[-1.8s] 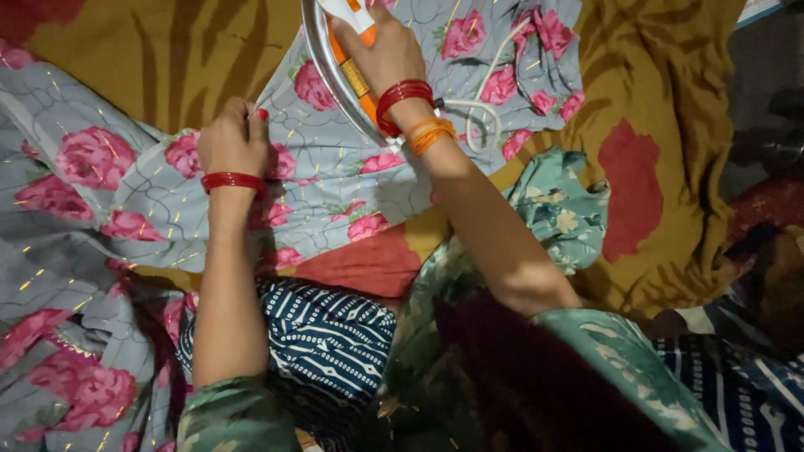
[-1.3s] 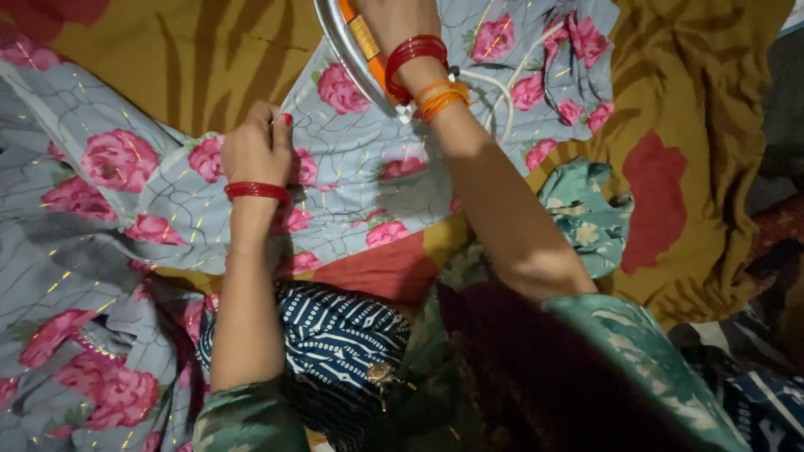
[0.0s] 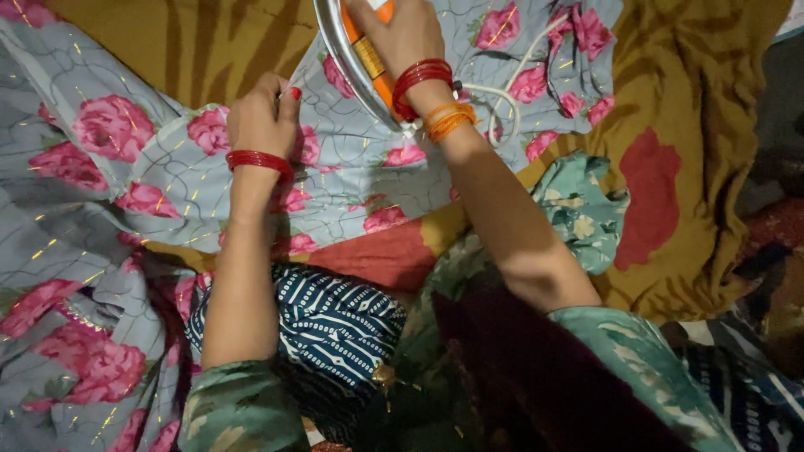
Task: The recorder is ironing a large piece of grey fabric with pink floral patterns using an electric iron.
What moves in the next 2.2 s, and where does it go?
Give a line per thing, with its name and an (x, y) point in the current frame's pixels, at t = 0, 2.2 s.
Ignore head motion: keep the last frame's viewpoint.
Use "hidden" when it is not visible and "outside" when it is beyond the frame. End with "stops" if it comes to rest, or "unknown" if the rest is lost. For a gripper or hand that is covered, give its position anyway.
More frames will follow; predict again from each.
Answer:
orange and silver electric iron: (366, 51) (373, 22)

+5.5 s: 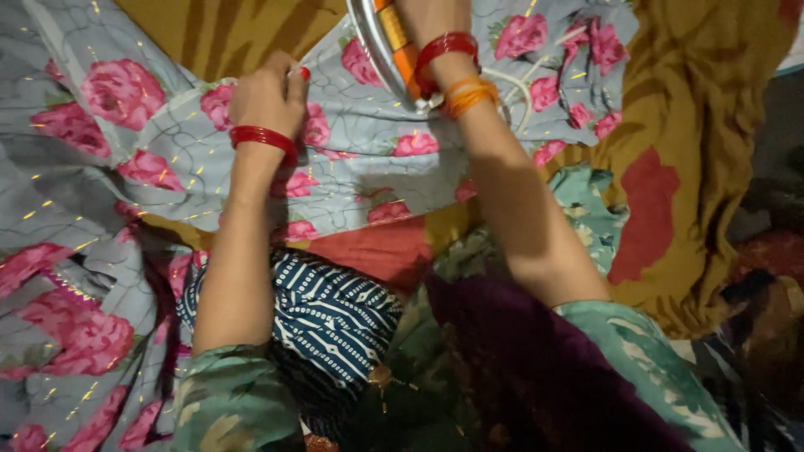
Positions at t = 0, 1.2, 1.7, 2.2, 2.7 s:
orange and silver electric iron: (394, 29) hidden hidden (402, 23) (411, 1)

